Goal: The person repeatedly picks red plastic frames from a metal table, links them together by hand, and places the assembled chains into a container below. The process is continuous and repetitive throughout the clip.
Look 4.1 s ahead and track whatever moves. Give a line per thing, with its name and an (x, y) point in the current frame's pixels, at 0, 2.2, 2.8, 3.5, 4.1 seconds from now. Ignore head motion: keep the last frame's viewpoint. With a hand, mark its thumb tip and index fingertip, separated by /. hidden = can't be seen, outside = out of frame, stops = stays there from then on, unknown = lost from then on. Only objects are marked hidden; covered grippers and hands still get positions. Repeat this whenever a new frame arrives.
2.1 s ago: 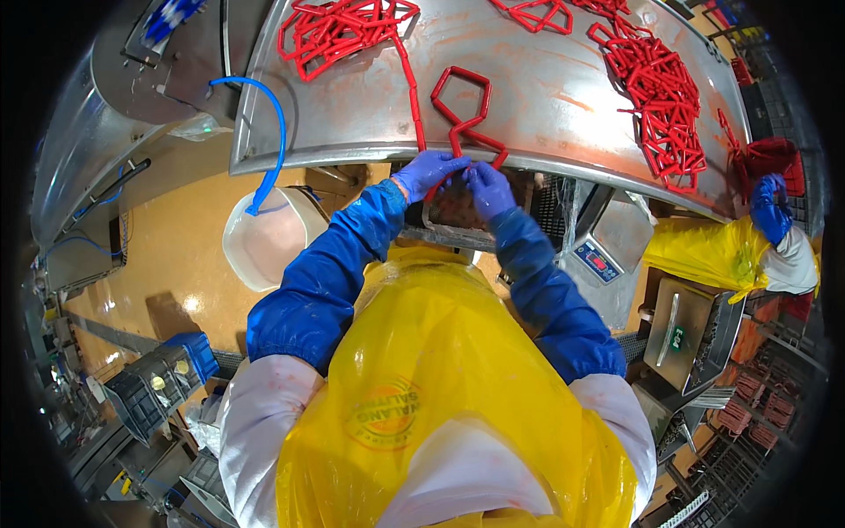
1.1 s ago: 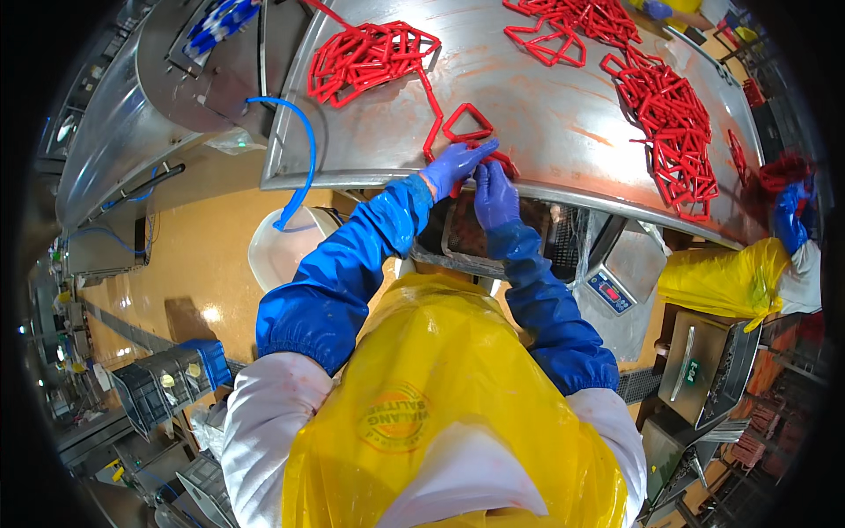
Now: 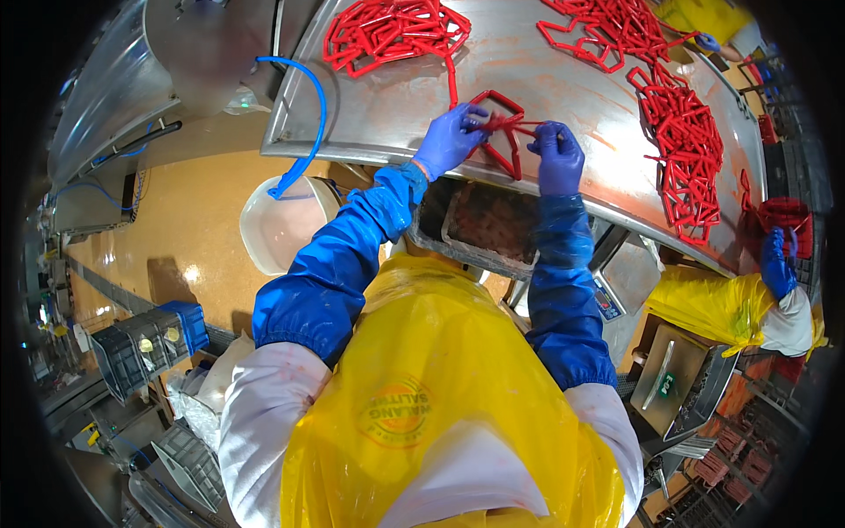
pile of red sausage links: (683, 145) (683, 145) (683, 145) (683, 145) (698, 156)
left hand: (488, 145)/(487, 129) (174, 86)/(176, 76) (288, 95)/(284, 92) (373, 151)/(376, 140) (500, 196)/(524, 161)
right hand: (534, 127)/(530, 129) (240, 19)/(233, 20) (490, 273)/(497, 276) (480, 250)/(487, 250) (627, 113)/(639, 95)

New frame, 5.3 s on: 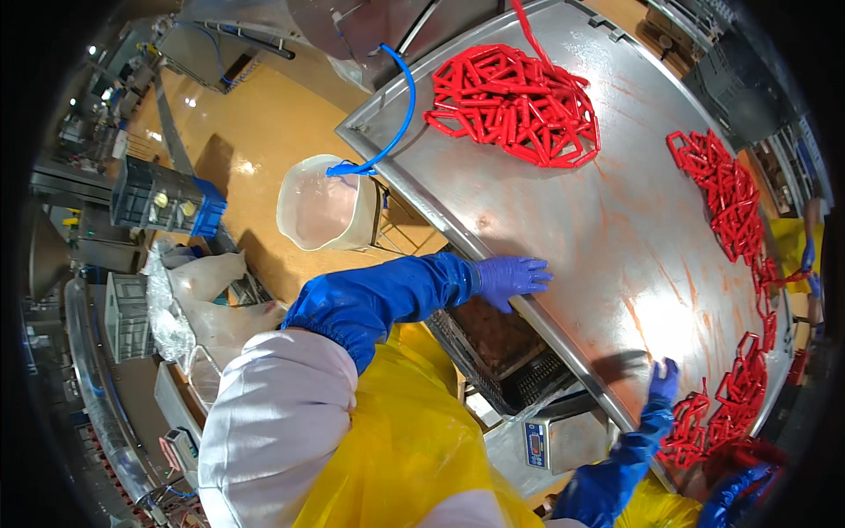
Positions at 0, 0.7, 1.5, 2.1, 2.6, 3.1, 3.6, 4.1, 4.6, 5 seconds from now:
left hand: (511, 312)/(546, 288) (341, 235)/(348, 248) (315, 214)/(315, 216) (350, 236)/(353, 230) (354, 243)/(347, 231) (354, 242)/(348, 235) (354, 208)/(358, 221) (400, 259)/(404, 263) (394, 273)/(400, 277) (409, 282)/(411, 287)
right hand: (659, 365)/(668, 361) (371, 271)/(375, 270) (462, 368)/(474, 374) (440, 397)/(450, 393) (535, 286)/(541, 290) stops

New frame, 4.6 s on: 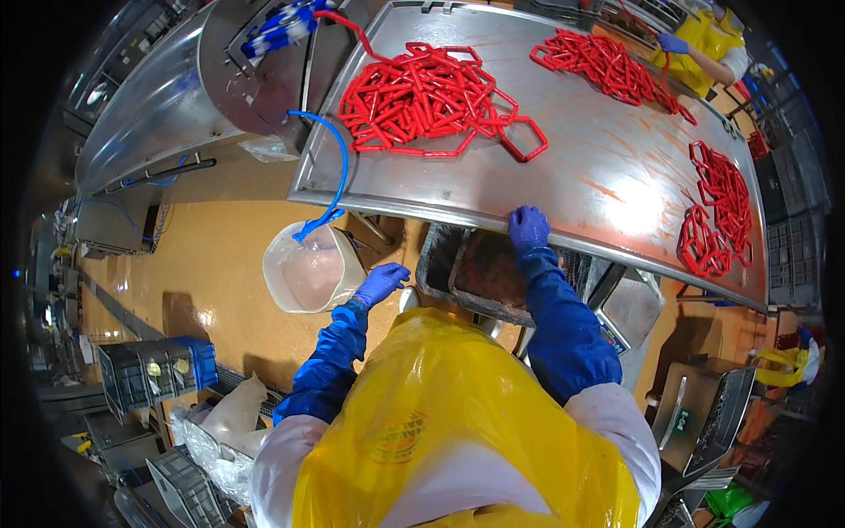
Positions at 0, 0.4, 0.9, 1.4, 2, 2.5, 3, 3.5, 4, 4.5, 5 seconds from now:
chain of red sausage links: (417, 99) (417, 99) (417, 99) (417, 99) (423, 90) (414, 103) (422, 100) (420, 107) (429, 109) (439, 103) (440, 105)
left hand: (404, 271)/(410, 274) (421, 268)/(424, 273) (427, 275)/(429, 277) (431, 267)/(431, 268) (411, 283)/(411, 283) (462, 186)/(472, 163) (419, 181)/(420, 176) (448, 187)/(443, 179) (518, 220)/(510, 234) (523, 200)/(525, 190) (511, 215)/(507, 217)
right hand: (514, 214)/(520, 215) (517, 215)/(522, 217) (516, 215)/(521, 216) (514, 214)/(520, 215) (450, 73)/(462, 71) (462, 180)/(472, 160) (640, 251)/(633, 256) (659, 204)/(654, 202) (507, 229)/(505, 229) (555, 201)/(553, 197) (507, 228)/(507, 226)

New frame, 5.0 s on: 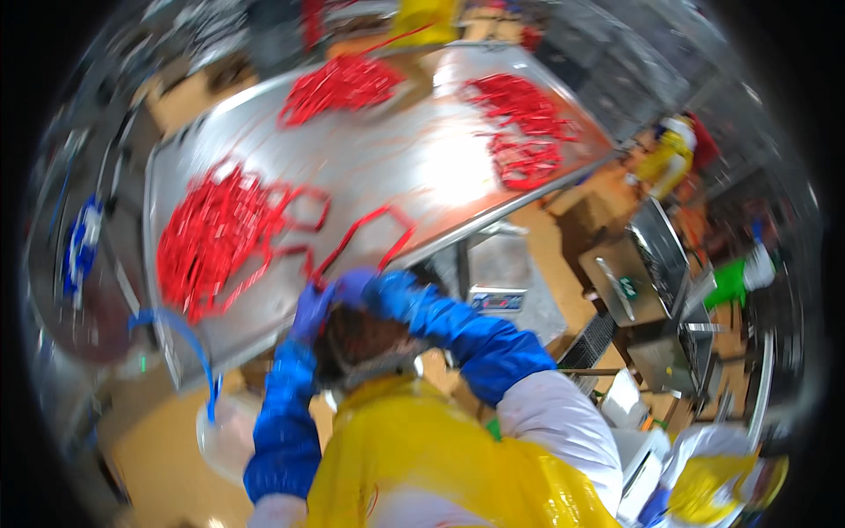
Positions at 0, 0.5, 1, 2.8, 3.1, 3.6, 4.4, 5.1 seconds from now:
chain of red sausage links: (218, 240) (224, 232) (202, 252) (220, 227) (254, 220) (400, 143) (439, 144) (439, 144)
left hand: (333, 285)/(332, 288) (289, 262)/(297, 273) (320, 285)/(324, 286) (194, 227)/(188, 225) (251, 206)/(241, 204) (303, 199)/(288, 177) (151, 350)/(150, 356) (264, 410)/(272, 408)
right hand: (338, 298)/(339, 294) (393, 322)/(395, 316) (320, 315)/(319, 306) (377, 269)/(379, 264) (377, 270)/(380, 266) (377, 268)/(379, 264) (410, 350)/(416, 348) (345, 361)/(342, 360)

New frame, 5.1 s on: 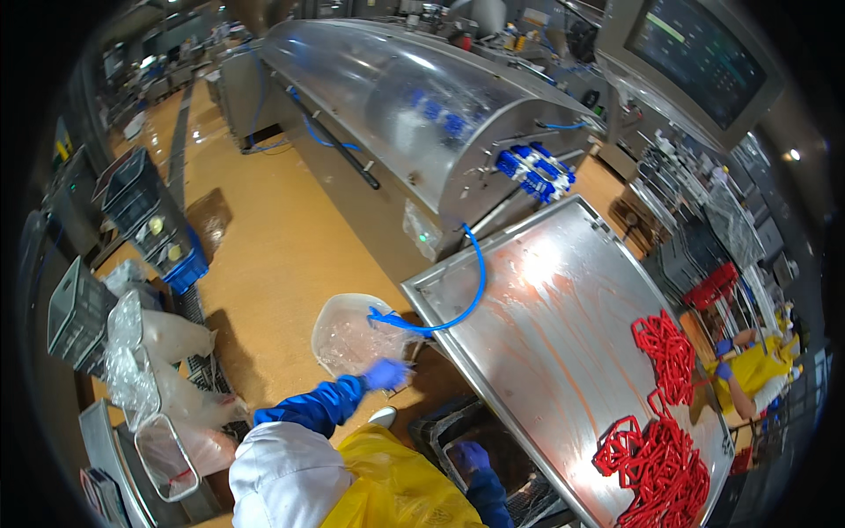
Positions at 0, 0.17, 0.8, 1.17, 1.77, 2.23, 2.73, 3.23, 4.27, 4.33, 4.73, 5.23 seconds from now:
chain of red sausage links: hidden hidden hidden hidden hidden hidden (576, 271) (537, 296) (539, 294) (546, 301) (546, 314) (564, 329)
left hand: (401, 376)/(402, 383) (447, 475)/(449, 474) (387, 385)/(383, 376) (386, 380)/(378, 378) (385, 378)/(375, 376) (385, 379)/(375, 377) (387, 374)/(381, 371) (404, 365)/(405, 362) (495, 393)/(505, 387) (497, 368)/(501, 362) (498, 320)/(496, 313) (548, 430)/(538, 435)
right hand: (457, 450)/(457, 445) (440, 442)/(438, 440) (556, 444)/(553, 448) (544, 442)/(546, 448) (544, 442)/(544, 447) (544, 442)/(545, 448) (550, 435)/(550, 437) (564, 353)/(575, 350) (585, 461)/(580, 469) (619, 478)/(612, 486) (693, 514)/(688, 514) (579, 424)/(570, 425)

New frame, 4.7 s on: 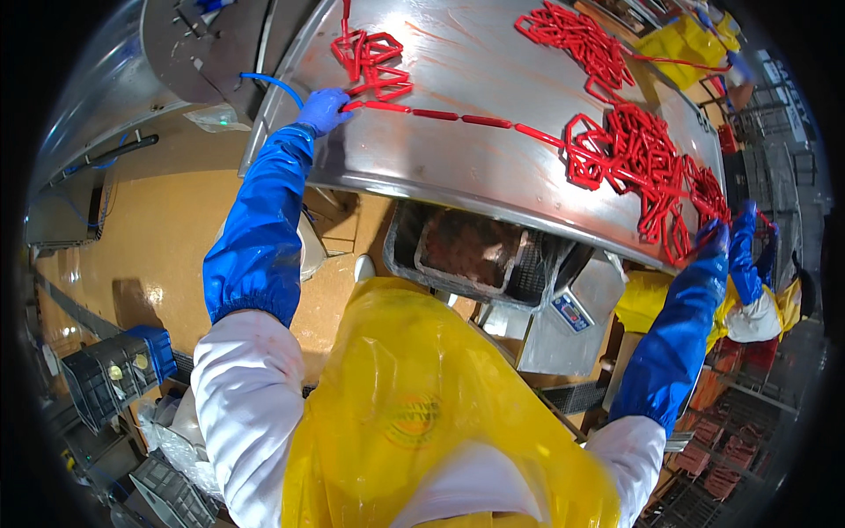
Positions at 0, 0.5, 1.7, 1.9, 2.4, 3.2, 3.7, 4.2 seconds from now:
chain of red sausage links: (371, 69) (402, 67) (402, 69) (399, 68) (417, 74) (423, 83) (423, 77) (397, 55)
left hand: (353, 112)/(347, 107) (492, 181)/(489, 192) (474, 205)/(465, 213) (467, 181)/(462, 191) (461, 190)/(466, 191) (462, 192)/(470, 196) (496, 198)/(499, 180) (413, 94)/(411, 56)
right hand: (723, 222)/(718, 221) (522, 156)/(513, 162) (460, 232)/(457, 227) (479, 256)/(478, 252) (463, 213)/(469, 201) (474, 199)/(472, 192) (511, 165)/(495, 168) (555, 202)/(570, 185)

